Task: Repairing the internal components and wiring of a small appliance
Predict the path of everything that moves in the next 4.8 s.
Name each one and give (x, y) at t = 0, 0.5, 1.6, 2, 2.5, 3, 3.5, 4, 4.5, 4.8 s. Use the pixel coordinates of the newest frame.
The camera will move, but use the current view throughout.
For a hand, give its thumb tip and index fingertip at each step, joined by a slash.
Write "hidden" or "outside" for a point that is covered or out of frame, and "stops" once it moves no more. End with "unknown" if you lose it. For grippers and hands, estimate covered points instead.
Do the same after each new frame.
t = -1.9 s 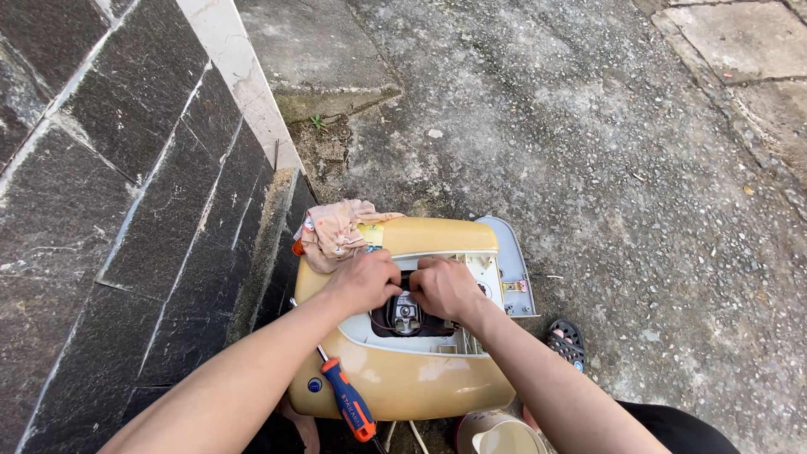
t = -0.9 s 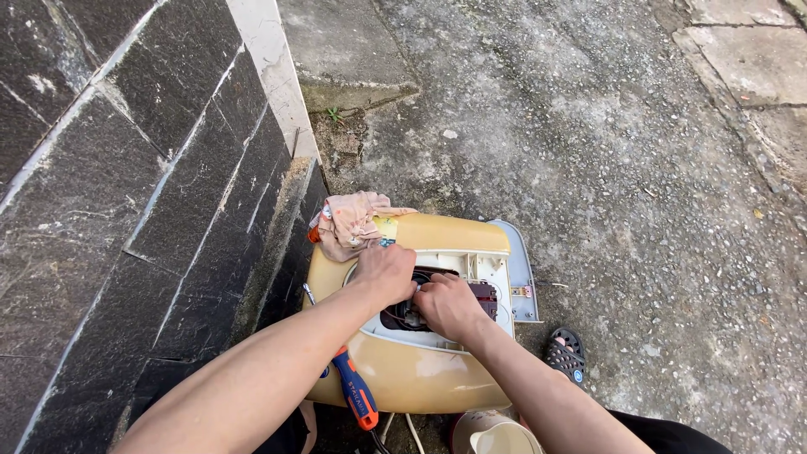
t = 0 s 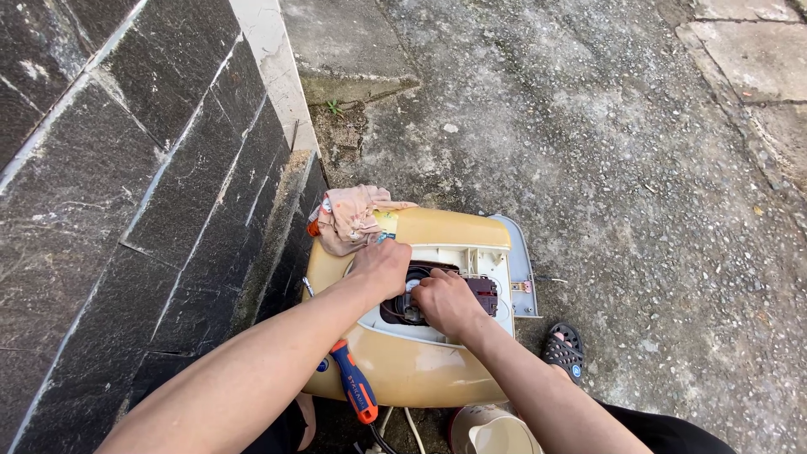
left hand: (402, 279)/(398, 267) (396, 275)/(394, 267) (397, 292)/(399, 299) (401, 296)/(404, 297) (401, 297)/(401, 290) (408, 299)/(410, 300) (418, 290)/(407, 299) (416, 287)/(408, 298) (406, 292)/(410, 295) (408, 291)/(412, 295)
right hand: (413, 301)/(423, 301) (415, 300)/(425, 303) (413, 297)/(423, 300) (414, 298)/(422, 300) (411, 316)/(425, 308) (423, 334)/(429, 314) (459, 310)/(466, 309) (453, 336)/(453, 334) (413, 358)/(419, 335) (399, 369)/(418, 328)

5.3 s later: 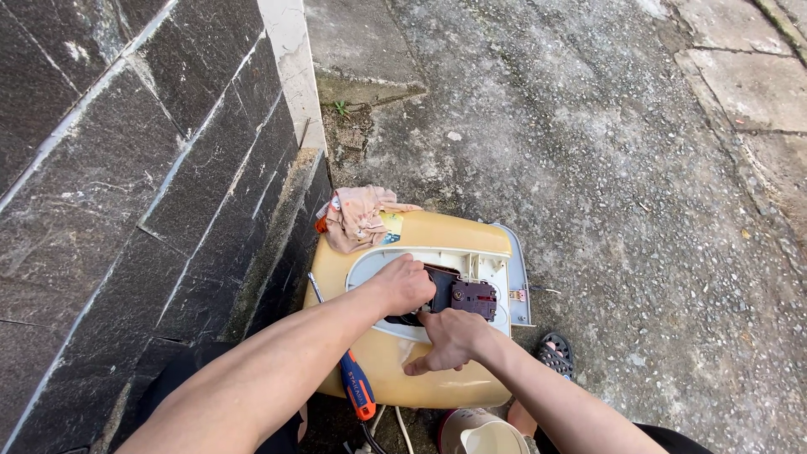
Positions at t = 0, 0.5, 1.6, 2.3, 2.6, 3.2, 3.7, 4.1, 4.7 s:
left hand: (415, 292)/(413, 299) (414, 287)/(412, 295) (421, 259)/(414, 258) (414, 277)/(411, 285) (419, 280)/(415, 286) (421, 281)/(413, 288) (421, 283)/(413, 288) (422, 279)/(415, 284) (428, 273)/(417, 279)
right hand: (405, 374)/(429, 335) (412, 371)/(420, 333) (413, 368)/(425, 339) (415, 357)/(432, 340) (404, 372)/(430, 334) (402, 365)/(433, 342) (401, 364)/(430, 339) (444, 324)/(458, 340) (423, 303)/(432, 305)

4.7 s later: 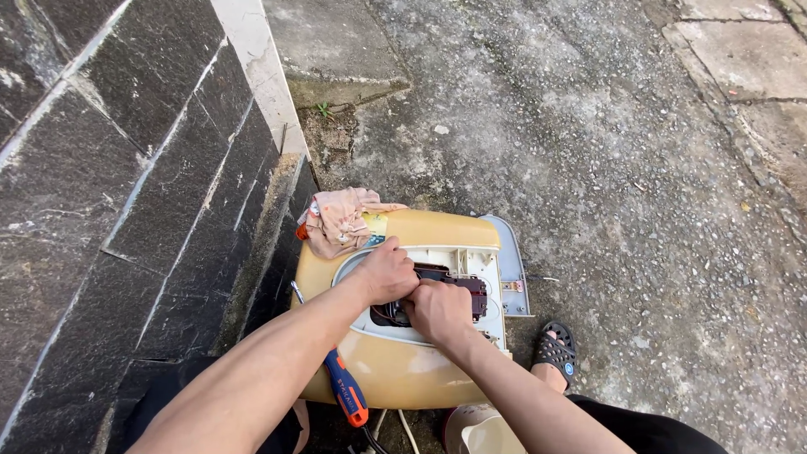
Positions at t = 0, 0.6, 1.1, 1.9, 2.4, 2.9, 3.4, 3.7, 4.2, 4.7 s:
left hand: (414, 273)/(403, 280) (413, 272)/(404, 277) (387, 285)/(388, 293) (396, 295)/(394, 303) (416, 279)/(406, 285) (418, 280)/(407, 284) (415, 281)/(407, 284) (405, 286)/(400, 284) (401, 293)/(401, 291) (397, 277)/(400, 285)
right hand: (411, 304)/(420, 305) (411, 302)/(419, 302) (415, 282)/(420, 274) (417, 275)/(420, 270) (423, 270)/(422, 268) (425, 268)/(420, 266) (425, 267)/(419, 265) (421, 267)/(419, 266) (437, 299)/(441, 294) (436, 337)/(434, 330)

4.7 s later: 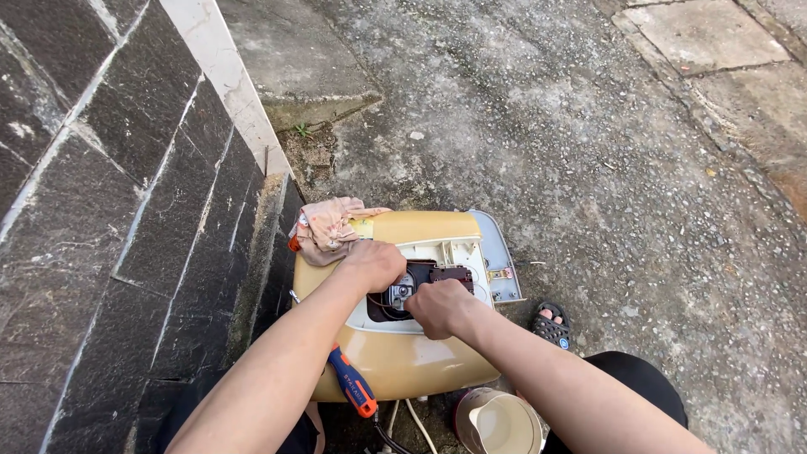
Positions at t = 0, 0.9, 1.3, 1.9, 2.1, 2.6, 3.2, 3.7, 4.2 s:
left hand: (387, 272)/(390, 279) (373, 280)/(373, 294) (377, 280)/(376, 295) (387, 270)/(386, 275) (391, 272)/(389, 272) (390, 273)/(387, 275) (393, 272)/(393, 274) (388, 270)/(387, 277) (386, 285)/(386, 277)
right hand: (429, 320)/(426, 315) (410, 288)/(413, 290) (409, 289)/(416, 291) (407, 292)/(417, 291) (410, 292)/(417, 291) (412, 292)/(416, 289) (413, 292)/(416, 289) (410, 288)/(416, 288) (412, 295)/(416, 297)

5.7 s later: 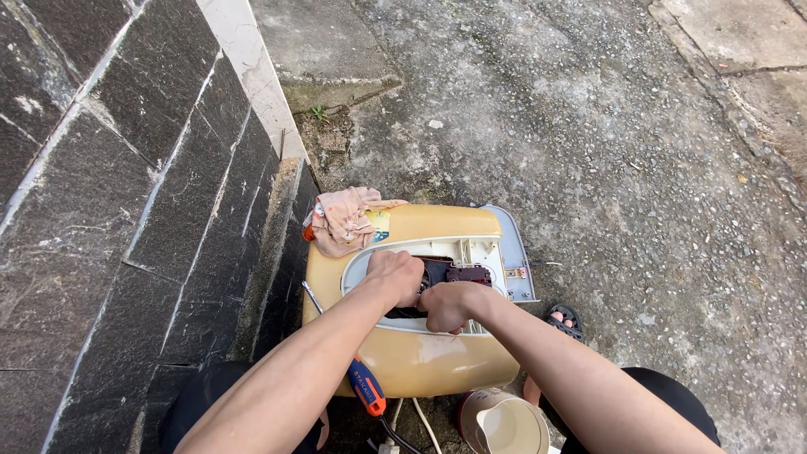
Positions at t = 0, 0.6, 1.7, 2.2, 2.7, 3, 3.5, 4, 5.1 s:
left hand: (410, 288)/(410, 287) (416, 283)/(417, 292) (413, 276)/(414, 277) (414, 280)/(413, 279) (413, 281)/(410, 282) (415, 279)/(412, 282) (417, 278)/(408, 282) (413, 277)/(406, 284) (391, 288)/(392, 282)
right hand: (440, 323)/(446, 330) (439, 329)/(449, 338) (414, 332)/(439, 327) (407, 324)/(425, 319) (410, 324)/(417, 321) (406, 323)/(418, 315) (434, 281)/(435, 284) (446, 271)/(442, 264) (476, 308)/(463, 257)

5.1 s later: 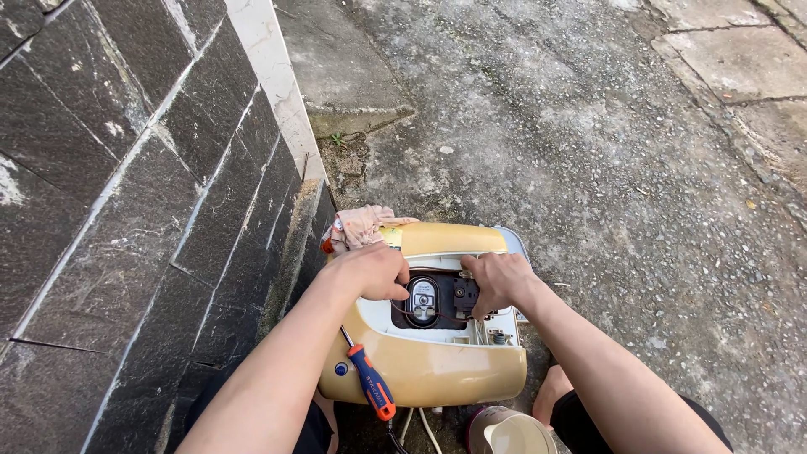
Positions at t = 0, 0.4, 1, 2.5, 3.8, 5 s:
left hand: (403, 294)/(404, 289) (402, 291)/(403, 281) (404, 291)/(403, 279) (386, 271)/(392, 270) (388, 272)/(393, 272) (411, 300)/(406, 297)
right hand: (482, 317)/(470, 270) (475, 290)/(460, 270) (486, 305)/(477, 276) (434, 292)/(435, 295) (426, 304)/(435, 303) (426, 304)/(436, 304)

